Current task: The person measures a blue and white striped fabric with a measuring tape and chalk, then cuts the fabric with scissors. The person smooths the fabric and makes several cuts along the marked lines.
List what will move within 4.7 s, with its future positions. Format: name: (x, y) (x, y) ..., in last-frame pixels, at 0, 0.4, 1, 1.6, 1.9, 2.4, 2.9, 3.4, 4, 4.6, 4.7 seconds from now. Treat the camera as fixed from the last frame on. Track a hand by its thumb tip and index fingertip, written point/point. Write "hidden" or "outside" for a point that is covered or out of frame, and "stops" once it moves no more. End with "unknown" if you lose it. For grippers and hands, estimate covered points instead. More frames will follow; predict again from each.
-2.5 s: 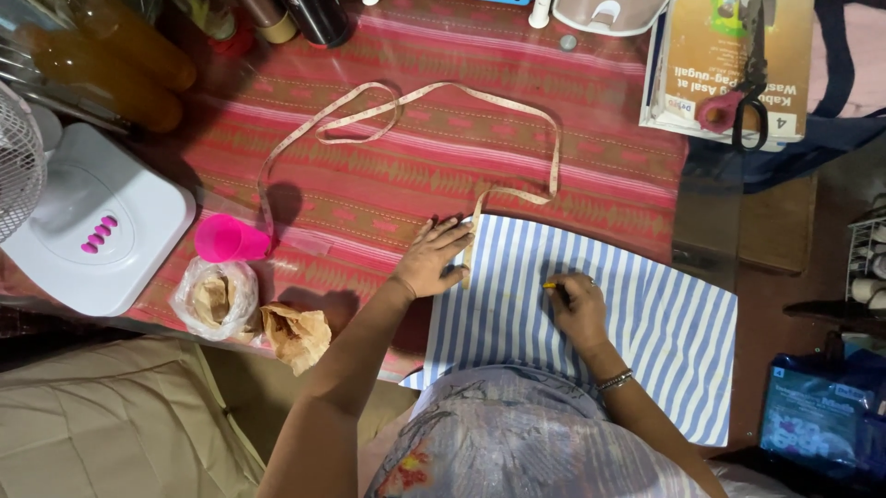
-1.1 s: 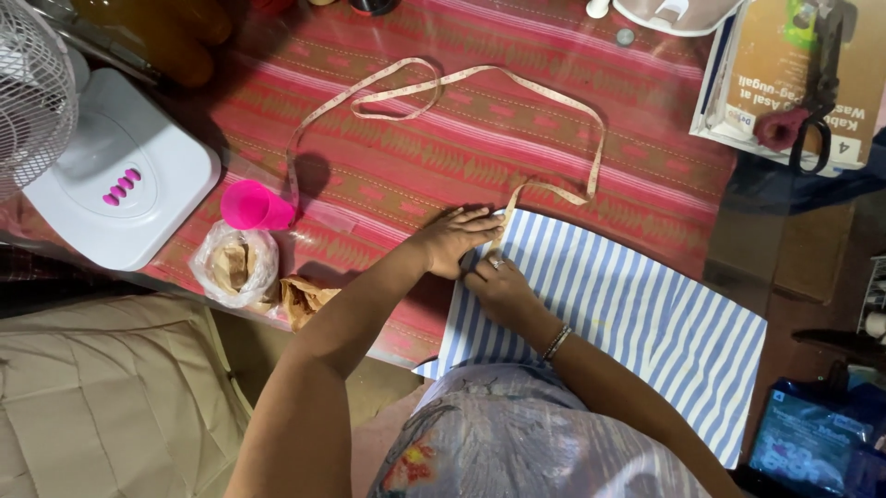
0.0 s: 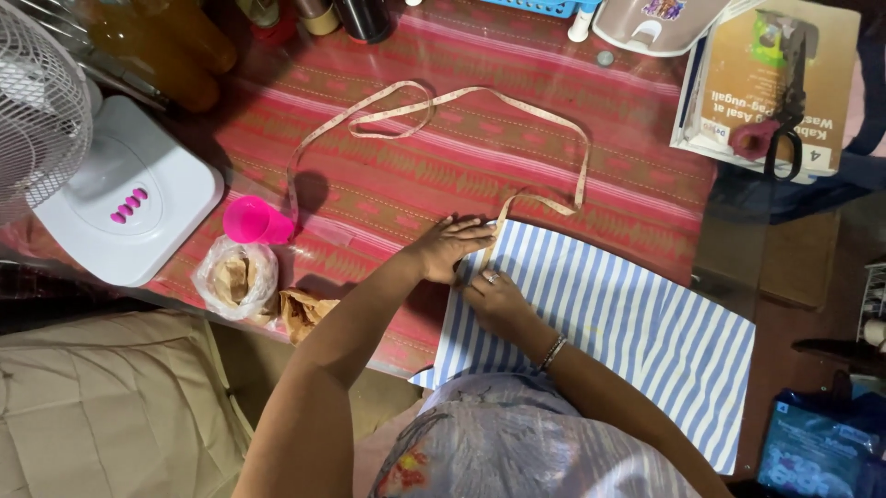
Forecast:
blue and white striped shirt: (595, 332) (595, 332) (595, 332) (595, 332) (595, 332) (587, 319) (585, 332) (582, 329) (555, 310) (533, 275) (535, 262)
beige measuring tape: (440, 100) (441, 101) (432, 105) (425, 103) (391, 106) stops
yellow chalk: hidden hidden (580, 301) (588, 301) (512, 248) (378, 155) stops
left hand: (456, 283)/(491, 240) (459, 289)/(490, 243) (515, 236)/(522, 222) (396, 101)/(334, 64) (418, 211)/(400, 181) (483, 327)/(470, 287) (488, 318)/(468, 278) (506, 281)/(491, 245) (515, 335)/(472, 293) (497, 222)/(455, 185) (501, 204)/(459, 169)
right hand: (467, 295)/(466, 295) (507, 299)/(496, 304) (582, 309)/(578, 299) (589, 304)/(585, 291) (552, 290)/(550, 286) (526, 231)/(522, 201) (624, 399)/(647, 362) (619, 378)/(647, 347) (586, 328)/(617, 298) (583, 247)/(603, 215) (583, 232)/(605, 199)

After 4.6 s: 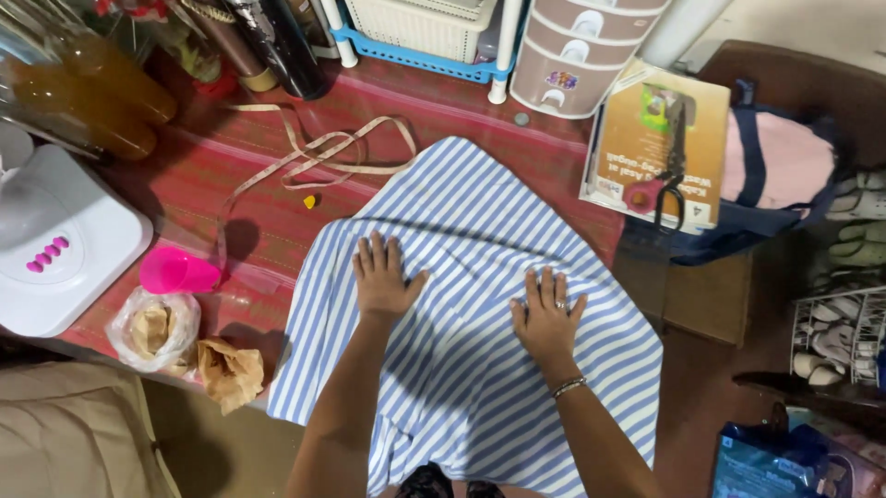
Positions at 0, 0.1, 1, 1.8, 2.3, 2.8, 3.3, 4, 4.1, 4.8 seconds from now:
blue and white striped shirt: (468, 325) (469, 312) (466, 315) (444, 320) (428, 290) (429, 271) (425, 266) (423, 266) (420, 261) (422, 279)
left hand: (430, 275)/(391, 238) (434, 258)/(395, 223) (364, 463)/(275, 440) (240, 206)/(242, 204) (207, 59)/(177, 71) (408, 339)/(383, 301) (383, 250)/(359, 232) (422, 352)/(402, 311) (422, 318)/(403, 280) (422, 344)/(412, 310)
right hand: (511, 299)/(528, 269) (511, 285)/(530, 255) (503, 263)/(516, 236) (489, 308)/(508, 279) (517, 251)/(537, 225) (542, 343)/(559, 307) (536, 248)/(550, 218) (532, 377)/(553, 343) (531, 338)/(545, 308) (591, 365)/(605, 362)

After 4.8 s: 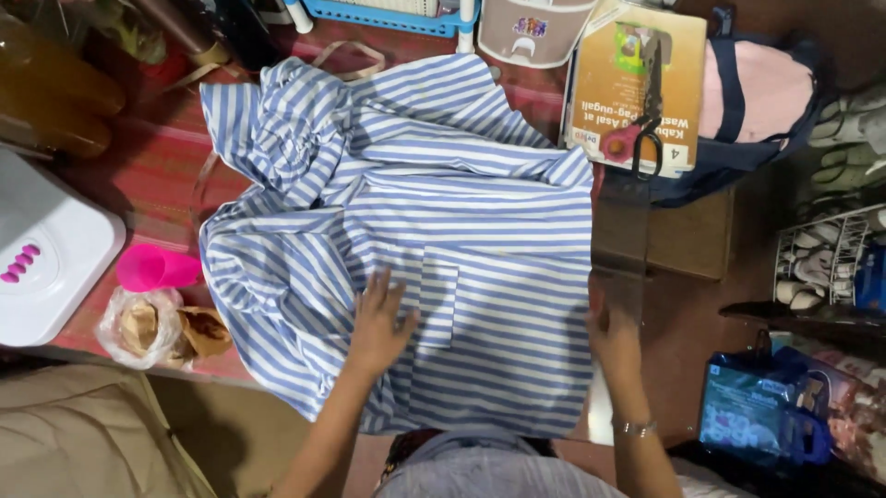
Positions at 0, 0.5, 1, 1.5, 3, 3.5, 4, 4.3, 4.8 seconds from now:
blue and white striped shirt: (408, 249) (415, 273) (406, 270) (411, 277) (411, 277) (411, 277) (411, 277) (409, 257) (396, 223)
crumpled brown paper bag: (204, 332) (204, 332) (183, 347) (213, 337) (214, 354) stops
left hand: (418, 313)/(404, 281) (431, 293)/(411, 256) (230, 324)/(215, 318) (224, 337)/(208, 336) outside (400, 424)/(405, 474) outside/(359, 488) (410, 274)/(400, 252) (410, 239)/(380, 207)
right hand: (587, 315)/(601, 310) (595, 241)/(600, 239) (600, 309)/(612, 292) (607, 343)/(615, 326) (593, 362)/(602, 343) (617, 363)/(620, 346) (567, 291)/(570, 275) (542, 250)/(555, 230) (531, 215)/(548, 196)

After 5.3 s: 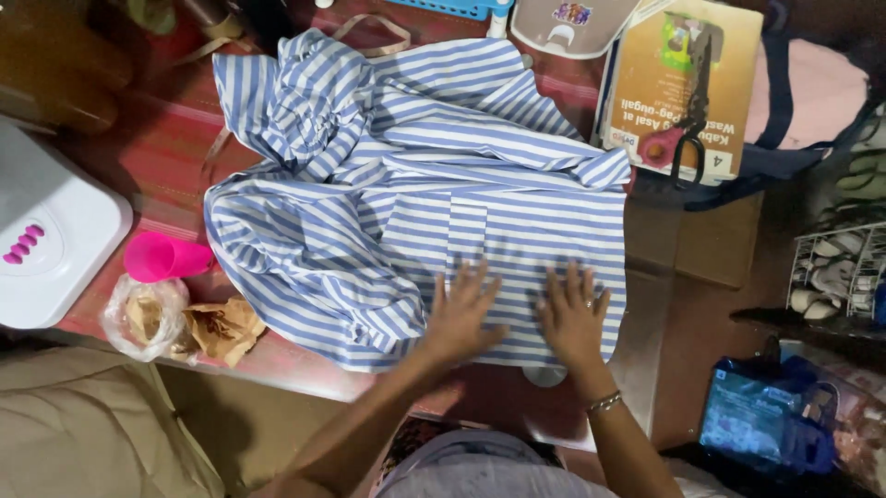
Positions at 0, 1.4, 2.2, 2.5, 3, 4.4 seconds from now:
blue and white striped shirt: (418, 208) (433, 235) (428, 243) (423, 242) (423, 242) (421, 232)
left hand: (512, 326)/(499, 279) (386, 340)/(373, 320) (428, 369)/(436, 347) (510, 378)/(496, 333) (514, 389)/(510, 339) (356, 250)/(331, 255)
right hand: (539, 301)/(549, 267) (609, 347)/(601, 328) (585, 372)/(588, 344) (503, 365)/(511, 328) (512, 350)/(516, 311) (576, 382)/(597, 343)

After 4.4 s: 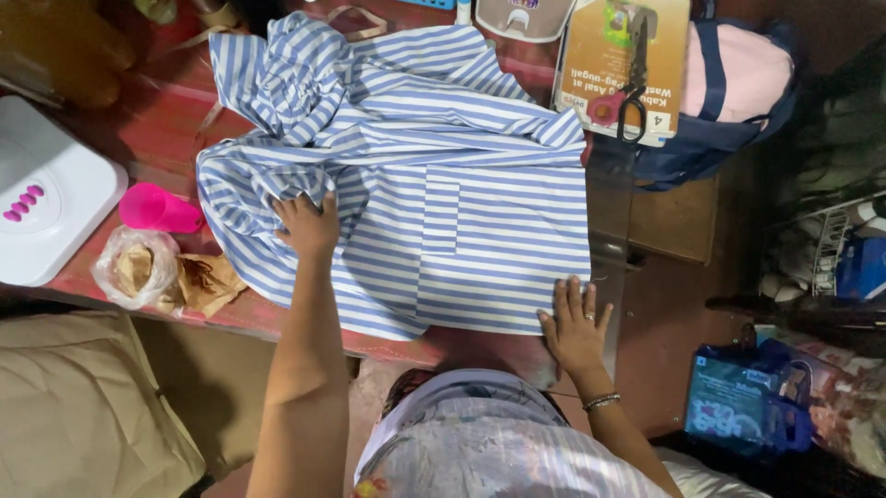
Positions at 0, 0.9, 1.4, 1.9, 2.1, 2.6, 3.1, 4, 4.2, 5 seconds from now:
scissors with red and black handles: (634, 83) (634, 83) (634, 83) (655, 67) (656, 68) (666, 74) (547, 228) (506, 228) stops
left hand: (333, 192)/(311, 200) (484, 318)/(478, 277) (488, 317)/(481, 278) (502, 323)/(487, 276) (505, 331)/(488, 278) (507, 338)/(490, 277) (493, 341)/(479, 281) (537, 338)/(528, 328) (528, 320)/(524, 322) (511, 303)/(511, 303)
right hand: (538, 315)/(558, 279) (526, 341)/(517, 333) (606, 212)/(605, 200) (629, 99)/(649, 91) (621, 107)/(653, 82) (647, 116)/(652, 91) (548, 263)/(541, 241) (577, 320)/(575, 313) (576, 303)/(578, 301) (575, 289)/(579, 282)

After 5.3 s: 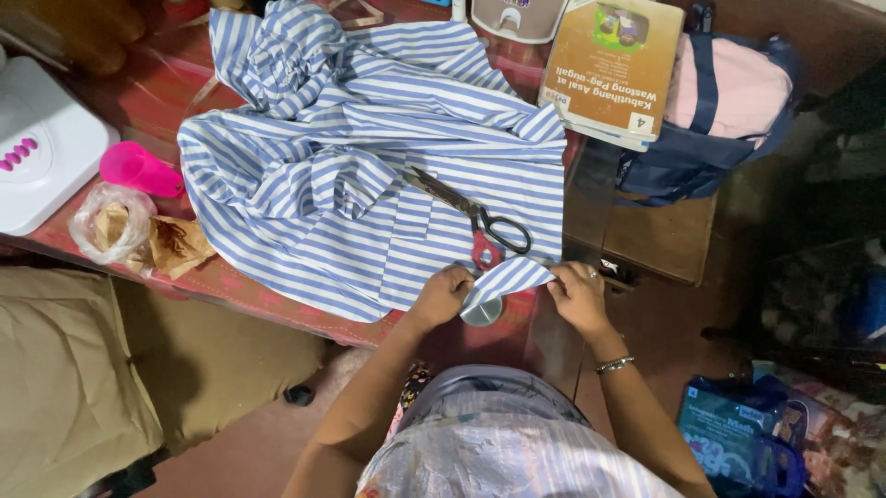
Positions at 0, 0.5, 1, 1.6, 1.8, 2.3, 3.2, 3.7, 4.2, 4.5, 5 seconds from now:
scissors with red and black handles: (475, 213) (475, 213) (475, 213) (475, 213) (475, 213) (475, 213) (472, 211) (472, 231) (472, 379) (446, 405) (443, 392)
left hand: (473, 285)/(474, 285) (465, 279)/(467, 281) (464, 278)/(466, 281) (468, 279)/(468, 282) (469, 278)/(470, 281) (458, 271)/(466, 278) (423, 305)/(437, 270) (429, 307)/(441, 272) (428, 305)/(439, 266) (430, 302)/(440, 265) (432, 297)/(443, 261)
right hand: (546, 285)/(548, 272) (551, 273)/(553, 267) (552, 269)/(554, 265) (547, 272)/(557, 266) (546, 271)/(558, 266) (555, 261)/(560, 270) (490, 250)/(494, 223) (492, 268)/(495, 260) (449, 408)/(466, 413) (436, 445)/(431, 449) (419, 417)/(421, 428)

